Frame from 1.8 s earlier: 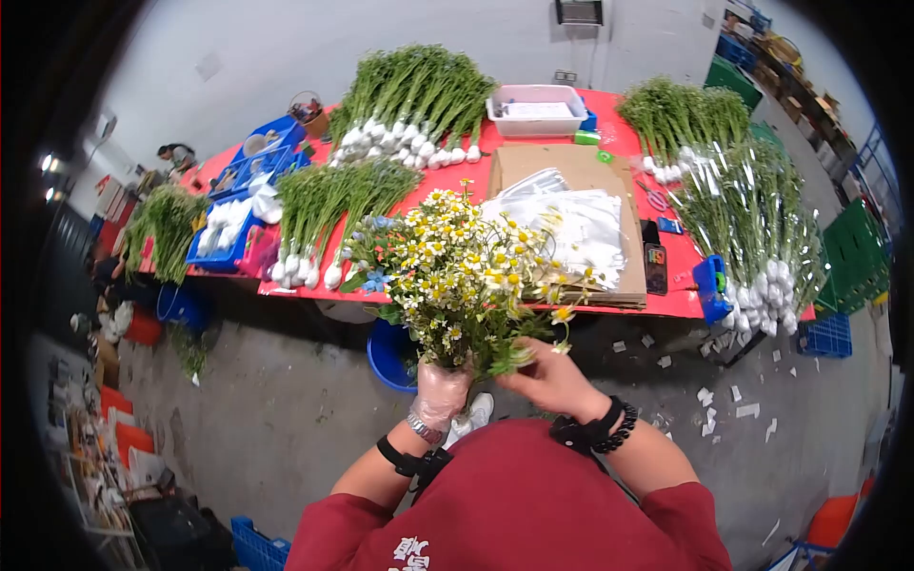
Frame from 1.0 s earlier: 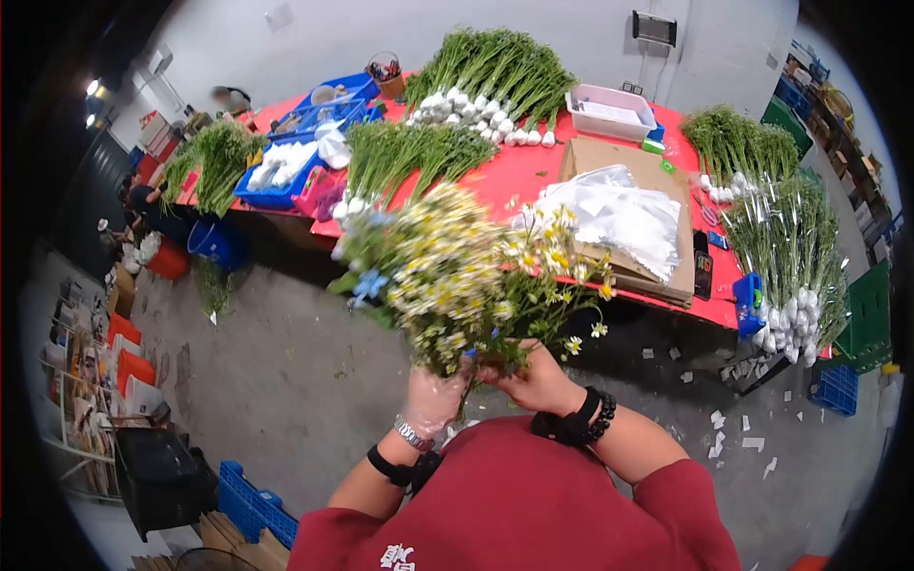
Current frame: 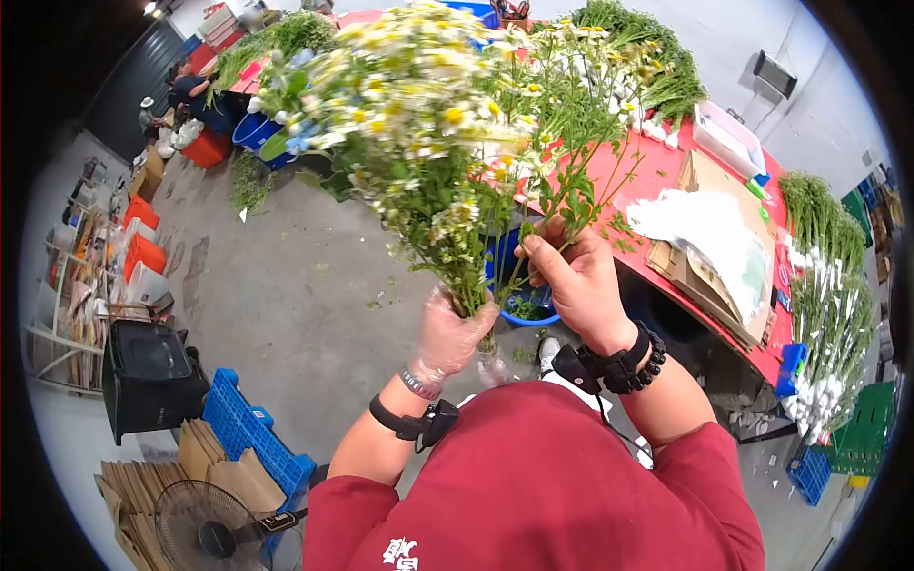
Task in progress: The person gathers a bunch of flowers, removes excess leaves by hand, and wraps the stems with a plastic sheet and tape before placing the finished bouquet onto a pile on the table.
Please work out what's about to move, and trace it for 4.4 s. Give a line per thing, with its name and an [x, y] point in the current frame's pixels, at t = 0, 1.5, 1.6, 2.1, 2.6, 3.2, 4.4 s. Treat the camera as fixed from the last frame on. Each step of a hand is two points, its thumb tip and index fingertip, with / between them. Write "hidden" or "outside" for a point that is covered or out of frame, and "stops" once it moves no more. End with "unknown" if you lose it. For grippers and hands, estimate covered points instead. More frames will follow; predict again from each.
bouquet of daisies and blue flowers: [421, 164] [515, 55] [547, 52] [598, 73] [610, 83] [588, 76] [600, 67]
left hand: [498, 305]/[489, 282] [526, 163]/[516, 145] [549, 177]/[543, 160] [576, 194]/[563, 178] [594, 196]/[586, 188] [594, 195]/[584, 191] [616, 162]/[614, 181]
right hand: [527, 244]/[528, 235] [541, 188]/[535, 180] [554, 183]/[552, 176] [587, 167]/[585, 166] [608, 165]/[597, 167] [605, 141]/[601, 152] [615, 134]/[615, 145]

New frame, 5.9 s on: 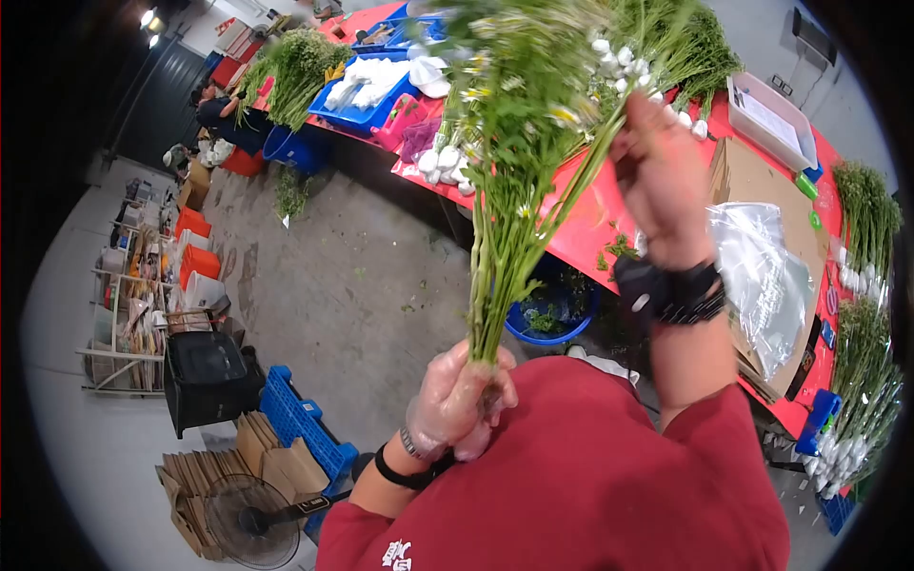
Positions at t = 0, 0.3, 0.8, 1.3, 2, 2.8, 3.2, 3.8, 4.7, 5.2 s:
bouquet of daisies and blue flowers: [511, 164] [466, 127] [438, 238] [383, 301] [265, 332] [247, 419] [225, 435] [224, 417] [208, 398] [221, 364]
single daisy sprig: [607, 128] [670, 71] [635, 2] [670, 133] [686, 204] [528, 307] [478, 311] [467, 287] [515, 269] hidden
left hand: [480, 352]/[503, 355] [453, 355]/[466, 345] [393, 418]/[385, 408] [341, 445]/[337, 440] [376, 367]/[363, 354] [372, 409]/[350, 405] [346, 419]/[330, 413] [335, 406]/[319, 401] [322, 389]/[308, 383] [328, 371]/[318, 358]
right hand: [608, 113]/[599, 135] [669, 73]/[657, 87] [662, 124]/[659, 125] [750, 153]/[752, 156] [606, 246]/[607, 230] [529, 281]/[529, 276] [500, 295]/[490, 274] [483, 273]/[474, 270] [509, 303]/[503, 288] [387, 320]/[373, 291]

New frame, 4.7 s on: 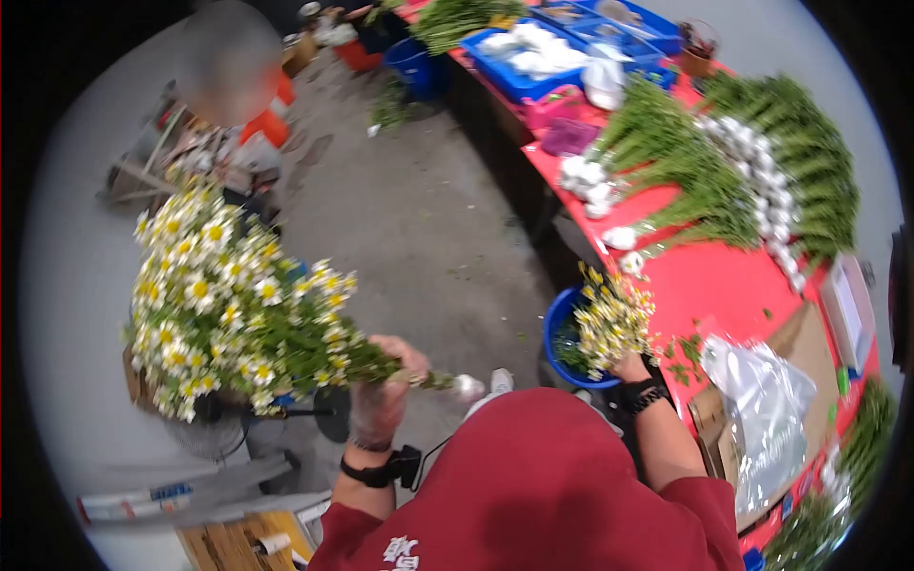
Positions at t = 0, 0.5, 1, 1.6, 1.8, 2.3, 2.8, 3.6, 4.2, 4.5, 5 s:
bouquet of daisies and blue flowers: [257, 321] [294, 287] [326, 309] [443, 292] [441, 284] [333, 240] [296, 201] [304, 115] [284, 100] [277, 99] [279, 77]
left hand: [414, 374]/[397, 357] [441, 365]/[429, 341] [468, 375]/[454, 365] [464, 388]/[471, 366] [451, 385]/[464, 346] [296, 341]/[337, 343] [277, 276]/[296, 273] [290, 150]/[294, 152] [266, 129]/[268, 128] [266, 118]/[270, 120] [271, 87]/[276, 92]
right hand: [591, 349]/[591, 331] [525, 339]/[525, 302] [482, 364]/[495, 355] [555, 362]/[547, 306] [483, 383]/[479, 329] [318, 334]/[323, 316] [274, 260]/[283, 259] [288, 96]/[287, 86] [271, 79]/[267, 76] [280, 76]/[279, 74] [282, 60]/[281, 59]

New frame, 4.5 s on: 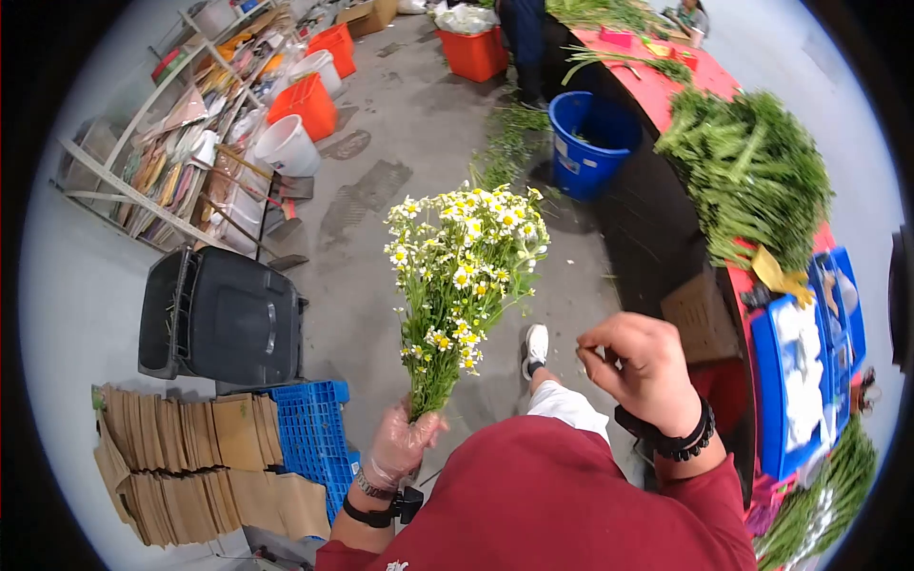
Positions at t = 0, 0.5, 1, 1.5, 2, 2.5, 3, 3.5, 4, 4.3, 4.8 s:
bouquet of daisies and blue flowers: [454, 293] [422, 126] [385, 68] [379, 49] [393, 27] [402, 45] [391, 10] [398, 3] [391, 3] [378, 2] outside
left hand: [436, 413]/[439, 404] [413, 187]/[420, 204] [356, 104]/[360, 110] [350, 76]/[353, 78] [373, 40]/[373, 46] [380, 57]/[385, 54] [376, 17]/[381, 13] [384, 7]/[388, 5] [373, 12]/[373, 7] [358, 10]/[359, 3] [357, 5]/outside
right hand: [586, 356]/[589, 345] [484, 105]/[481, 96] [384, 40]/[374, 34] [378, 17]/[374, 12] [527, 16]/[530, 16] [491, 65]/[500, 70] [457, 55]/[464, 60] [461, 47]/[464, 51] outside outside outside

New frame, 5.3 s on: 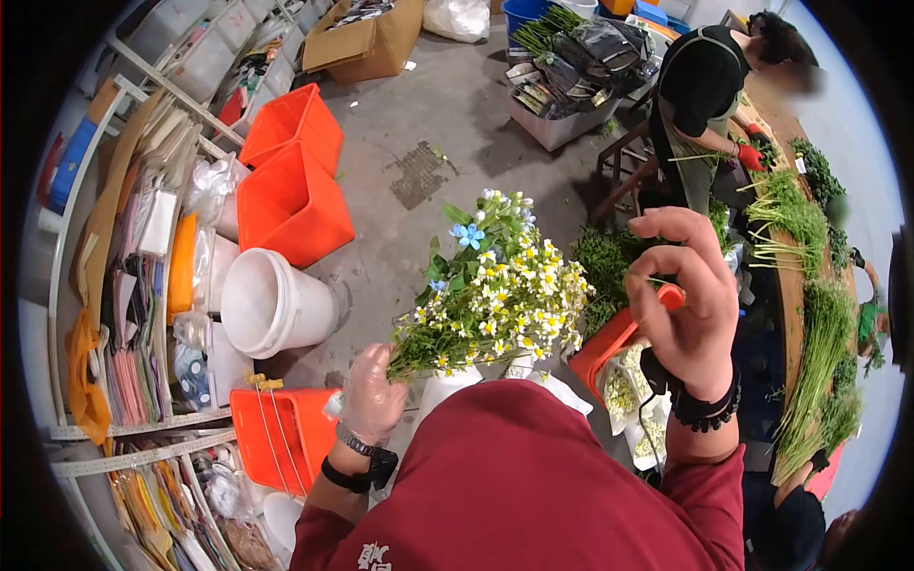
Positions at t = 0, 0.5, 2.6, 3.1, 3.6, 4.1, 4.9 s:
bouquet of daisies and blue flowers: [486, 300] [467, 146] [665, 33] [619, 72] [600, 12] [657, 24] [646, 31]
long leafy green stem: hidden hidden [803, 172] [673, 111] [610, 59] [645, 59] [637, 82]
left hand: [399, 379]/[394, 349] [435, 207]/[435, 199] [676, 81]/[679, 79] [616, 102]/[624, 98] [655, 81]/[653, 82] [682, 85]/[675, 91] [671, 95]/[661, 96]
right hand: [634, 282]/[646, 270] [626, 217]/[637, 210] [766, 180]/[764, 178] [619, 122]/[619, 109] [648, 154]/[644, 151] [686, 218]/[681, 213] [688, 217]/[681, 213]

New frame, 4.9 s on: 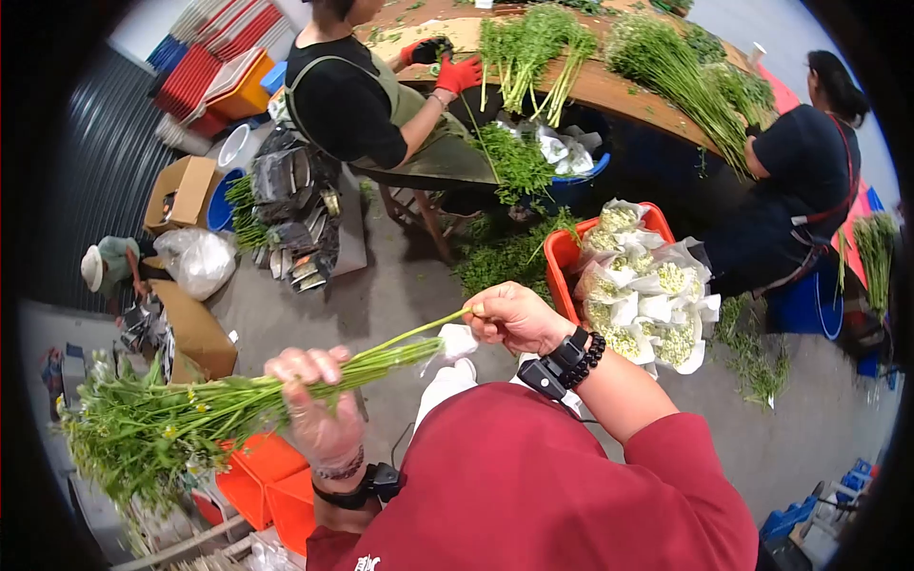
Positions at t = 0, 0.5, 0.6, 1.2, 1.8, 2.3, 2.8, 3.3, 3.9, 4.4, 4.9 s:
bouquet of daisies and blue flowers: [207, 417] [187, 392] [179, 383] [193, 384] [152, 379] [153, 345] [216, 558] hidden hidden hidden hidden
long leafy green stem: [278, 385] [245, 384] [239, 380] [242, 382] [185, 372] [211, 341] [309, 495] outside hidden hidden hidden
left hand: [293, 395]/[296, 383] [228, 388]/[234, 382] [226, 383]/[231, 376] [247, 386]/[252, 382] [209, 375]/[216, 369] [225, 370]/[233, 360] outside/[378, 563] outside unknown
right hand: [474, 306]/[464, 317] [397, 333]/[390, 338] [381, 347]/[381, 340] [402, 324]/[402, 324] [382, 317]/[378, 291] [414, 392]/[415, 378] [535, 520]/[536, 512] [705, 564]/[717, 553] [795, 554]/[799, 553] unknown

